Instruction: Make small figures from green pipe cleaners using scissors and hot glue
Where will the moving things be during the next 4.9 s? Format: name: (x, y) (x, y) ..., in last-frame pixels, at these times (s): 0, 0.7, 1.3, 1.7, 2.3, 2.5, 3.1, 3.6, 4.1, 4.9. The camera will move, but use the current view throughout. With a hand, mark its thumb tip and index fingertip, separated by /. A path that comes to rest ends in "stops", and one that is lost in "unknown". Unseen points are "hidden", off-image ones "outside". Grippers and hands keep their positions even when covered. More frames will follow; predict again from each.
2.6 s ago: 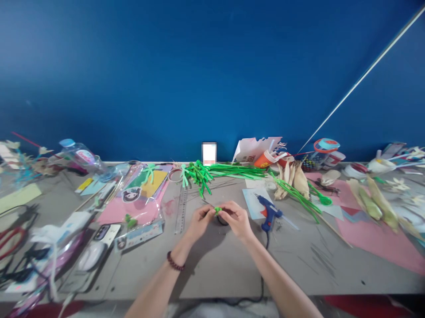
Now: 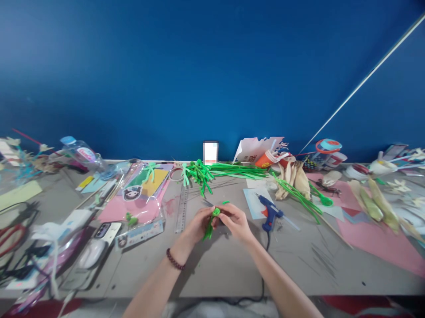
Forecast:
green pipe cleaner figure with coiled head: (214, 216) (217, 212) (217, 211) (217, 216) (218, 218) (220, 217) (223, 215) stops
left hand: (215, 208)/(216, 219) (216, 208)/(217, 218) (216, 206)/(216, 213) (215, 208)/(217, 204) (216, 209)/(217, 208) (215, 207)/(217, 207) (216, 210)/(217, 209) (214, 211)/(216, 212) (213, 211)/(215, 212) (215, 213)/(218, 216)
right hand: (220, 215)/(215, 209) (220, 213)/(216, 208) (220, 211)/(214, 207) (221, 211)/(215, 206) (222, 211)/(223, 205) (222, 210)/(222, 207) (224, 208)/(225, 208) (224, 209)/(225, 209) (224, 210)/(222, 206) (223, 210)/(224, 211)

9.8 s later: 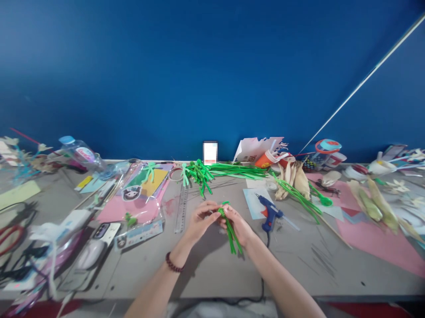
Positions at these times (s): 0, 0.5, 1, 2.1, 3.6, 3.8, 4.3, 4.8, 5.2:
green pipe cleaner figure with coiled head: (227, 223) (225, 224) (225, 223) (224, 211) (217, 211) stops
right hand: (224, 210)/(223, 213) (221, 212)/(219, 214) (222, 212)/(220, 214) (221, 213)/(221, 206) stops

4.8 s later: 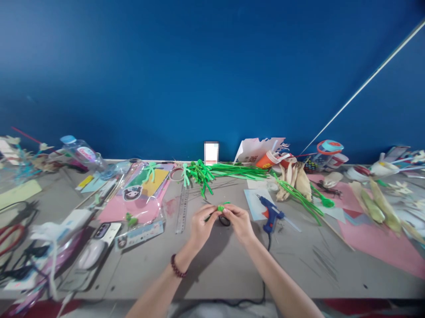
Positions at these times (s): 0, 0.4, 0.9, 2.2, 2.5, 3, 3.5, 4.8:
left hand: (220, 213)/(222, 212) (219, 213)/(221, 207) (218, 214)/(222, 209) (221, 210)/(219, 221) (223, 212)/(221, 222) (219, 213)/(221, 208) stops
right hand: (223, 210)/(222, 209) (225, 209)/(222, 207) (224, 210)/(221, 210) (222, 212)/(220, 217) (223, 211)/(222, 215) (221, 212)/(219, 216) stops

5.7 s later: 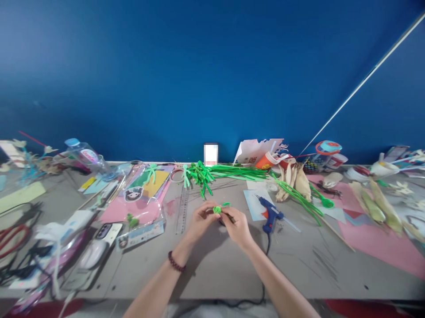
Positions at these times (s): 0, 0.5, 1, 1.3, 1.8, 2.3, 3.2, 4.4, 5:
green pipe cleaner figure with coiled head: (218, 210) (221, 220) (220, 217) (221, 217) (221, 219) (223, 220) (222, 218) (219, 219) (214, 219)
left hand: (219, 216)/(219, 210) (217, 215)/(219, 213) (215, 215)/(219, 211) (216, 215)/(219, 213) (217, 215)/(220, 211) (213, 208)/(219, 203) (219, 212)/(221, 209) (216, 208)/(219, 214) (215, 208)/(213, 213)

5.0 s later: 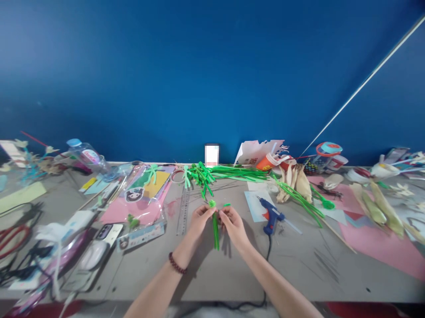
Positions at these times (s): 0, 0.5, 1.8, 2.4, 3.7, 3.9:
green pipe cleaner figure with coiled head: (214, 220) (219, 228) (219, 222) stops
left hand: (216, 210)/(214, 214) (222, 217)/(218, 221) (223, 217)/(221, 222) (223, 216)/(221, 219) (224, 217)/(227, 219) (223, 217)/(226, 219)
right hand: (220, 213)/(220, 215) (222, 212)/(217, 207) (221, 215)/(218, 213) stops

